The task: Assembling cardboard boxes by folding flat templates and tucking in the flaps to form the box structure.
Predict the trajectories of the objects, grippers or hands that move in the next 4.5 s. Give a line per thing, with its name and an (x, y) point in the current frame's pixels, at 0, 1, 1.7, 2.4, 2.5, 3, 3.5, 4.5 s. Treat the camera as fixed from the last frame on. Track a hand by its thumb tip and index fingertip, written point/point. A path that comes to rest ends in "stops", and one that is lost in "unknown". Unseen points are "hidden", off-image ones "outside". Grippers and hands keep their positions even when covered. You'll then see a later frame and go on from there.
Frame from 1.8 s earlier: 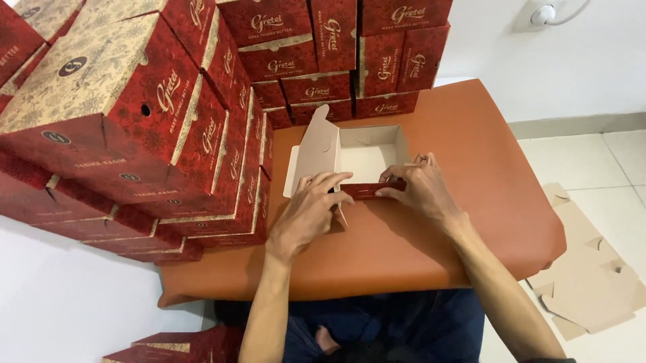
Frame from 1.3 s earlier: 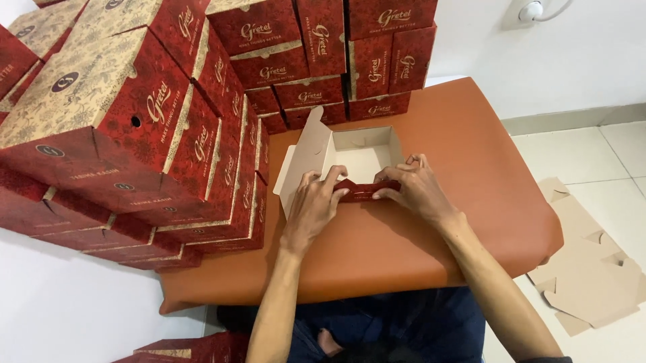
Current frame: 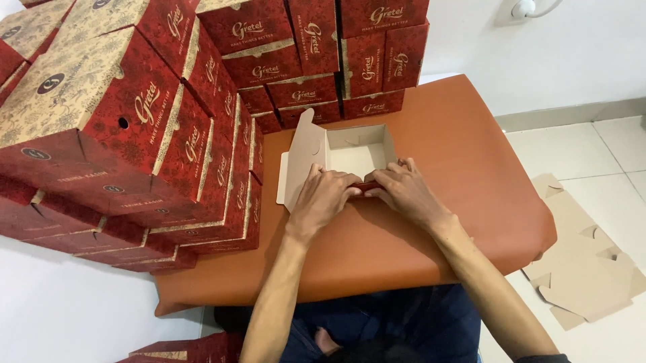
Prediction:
red cardboard box with tan floral lid: (351, 161) (353, 192) (354, 187) (343, 185) (342, 186) (346, 191) (351, 191) (344, 191)
left hand: (353, 192)/(354, 190) (328, 212)/(336, 218) (291, 153)/(277, 133) (298, 166)/(293, 137) (294, 173)/(291, 144) (304, 189)/(303, 167) (311, 203)/(308, 181) (312, 215)/(316, 186)
right hand: (367, 194)/(373, 183) (387, 171)/(387, 164) (405, 136)/(410, 126) (404, 162)/(406, 126) (404, 167)/(400, 136) (385, 188)/(388, 154) (389, 197)/(393, 159) (380, 209)/(371, 179)

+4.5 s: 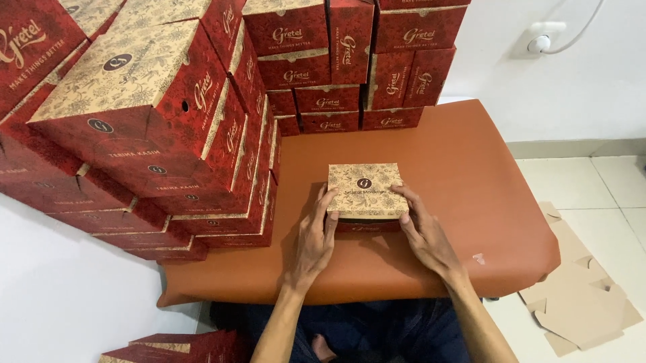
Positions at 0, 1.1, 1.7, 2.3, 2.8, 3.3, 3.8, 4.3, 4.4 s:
left hand: (336, 214)/(339, 188) (333, 216)/(337, 193) (339, 219)/(349, 200) (339, 220)/(348, 200) (343, 219)/(349, 202) (356, 226)/(345, 202) (360, 231)/(347, 202) stops
right hand: (401, 215)/(392, 186) (396, 218)/(387, 194) (398, 219)/(386, 206) (399, 219)/(385, 208) (404, 215)/(386, 200) (396, 220)/(382, 207) (390, 227)/(384, 204) stops

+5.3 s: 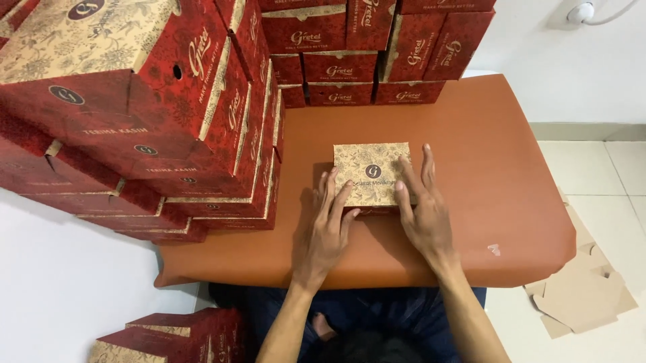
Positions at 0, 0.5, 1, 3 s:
red cardboard box with tan floral lid: (373, 178) (365, 173) (367, 175) outside
left hand: (359, 210)/(353, 180) (356, 207)/(348, 177) (353, 211)/(347, 176) (219, 20)/outside
right hand: (398, 183)/(397, 157) (392, 207)/(387, 177) (387, 212)/(387, 178) outside

